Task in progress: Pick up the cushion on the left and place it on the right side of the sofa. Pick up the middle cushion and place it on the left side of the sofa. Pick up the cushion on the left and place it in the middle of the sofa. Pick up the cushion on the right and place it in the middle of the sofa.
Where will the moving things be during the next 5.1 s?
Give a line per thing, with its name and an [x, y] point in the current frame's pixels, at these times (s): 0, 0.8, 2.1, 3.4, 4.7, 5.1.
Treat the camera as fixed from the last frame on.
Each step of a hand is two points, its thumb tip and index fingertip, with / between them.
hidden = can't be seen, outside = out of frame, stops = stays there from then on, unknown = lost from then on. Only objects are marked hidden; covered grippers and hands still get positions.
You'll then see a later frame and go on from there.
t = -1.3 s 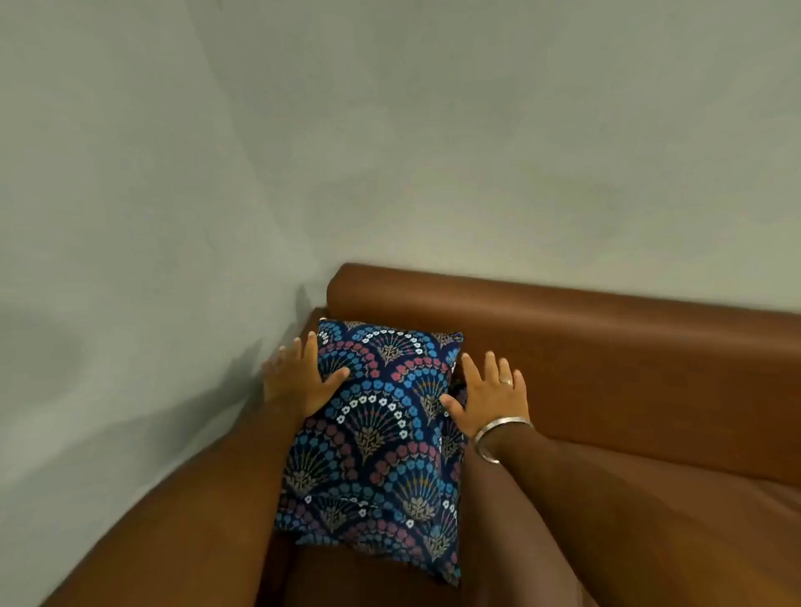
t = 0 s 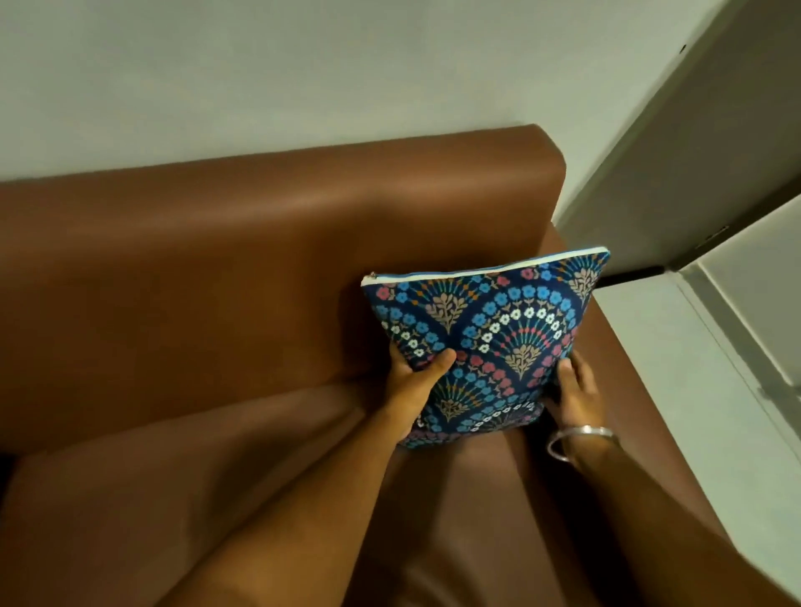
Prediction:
blue floral fan-patterned cushion: [486, 348] hidden [504, 358] stops
blue floral fan-patterned cushion: hidden outside [261, 396] [261, 396] [129, 422] [86, 420]
left hand: [460, 357]/[419, 331] outside outside outside outside [351, 412]/[356, 403]
right hand: [561, 359]/[561, 351] outside [3, 573]/[87, 505] outside [193, 410]/[243, 381] [530, 364]/[565, 358]

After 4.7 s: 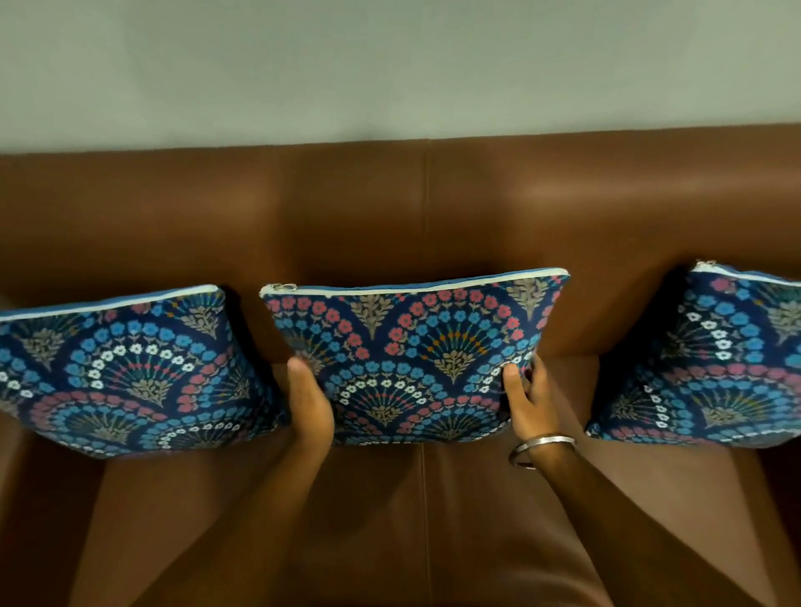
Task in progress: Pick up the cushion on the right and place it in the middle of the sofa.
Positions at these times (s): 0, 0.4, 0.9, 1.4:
blue floral fan-patterned cushion: [713, 369] [713, 369] [749, 359] [737, 374]
left hand: [292, 364]/[308, 348] [643, 398]/[621, 387] [709, 335]/[681, 335] [302, 384]/[314, 373]
right hand: [506, 366]/[522, 346] outside outside [519, 362]/[523, 352]

